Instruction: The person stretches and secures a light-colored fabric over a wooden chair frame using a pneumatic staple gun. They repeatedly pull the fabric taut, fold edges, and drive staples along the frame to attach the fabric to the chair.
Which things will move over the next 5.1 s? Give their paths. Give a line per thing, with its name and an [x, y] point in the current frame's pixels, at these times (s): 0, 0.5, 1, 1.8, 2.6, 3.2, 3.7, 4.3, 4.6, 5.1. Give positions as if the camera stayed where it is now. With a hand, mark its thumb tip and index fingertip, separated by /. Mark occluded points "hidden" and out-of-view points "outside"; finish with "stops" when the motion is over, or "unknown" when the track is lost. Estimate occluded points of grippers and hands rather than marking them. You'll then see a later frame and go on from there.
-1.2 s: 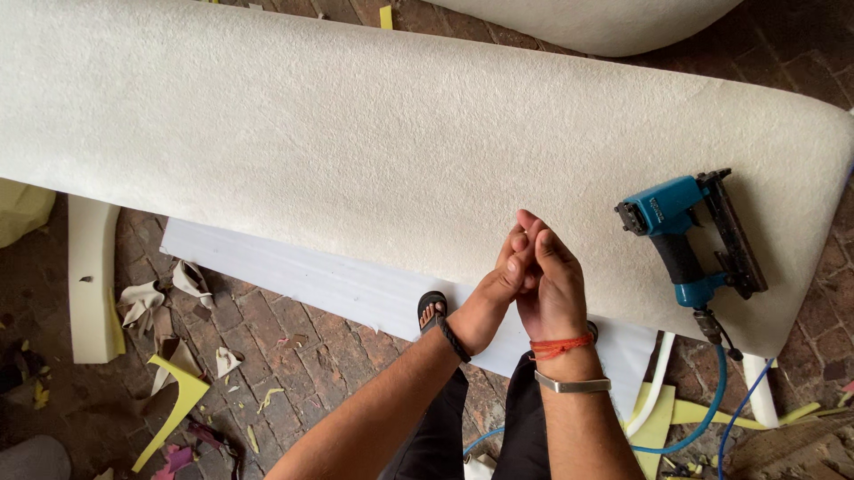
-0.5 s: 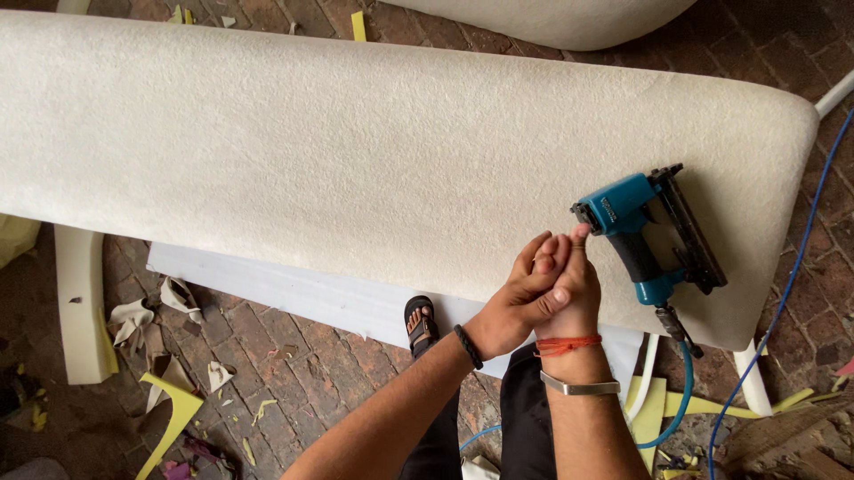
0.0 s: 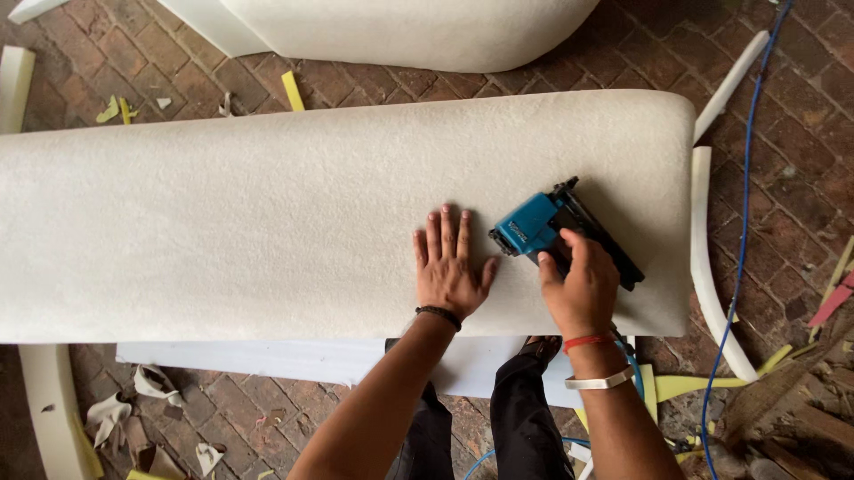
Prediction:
teal pneumatic staple gun: [558, 237] [562, 249] outside outside hidden hidden hidden hidden hidden hidden
long wooden frame upholstered in cream fabric: [327, 224] [327, 224] [327, 224] [327, 224] [327, 224] [327, 224] [257, 236] [246, 241] [233, 270] [231, 314]
left hand: [495, 256]/[462, 209] [485, 258]/[456, 211] [454, 284]/[457, 237] outside [388, 462]/[387, 437] [249, 335]/[233, 305] [221, 200]/[196, 167] [186, 140]/[178, 127] [190, 184]/[174, 161] [195, 364]/[187, 312]
right hand: [545, 254]/[566, 230] [539, 282]/[558, 237] outside outside outside [382, 396]/[392, 378] [294, 171]/[309, 126] [255, 128]/[295, 114] [268, 170]/[307, 143] [279, 345]/[313, 295]

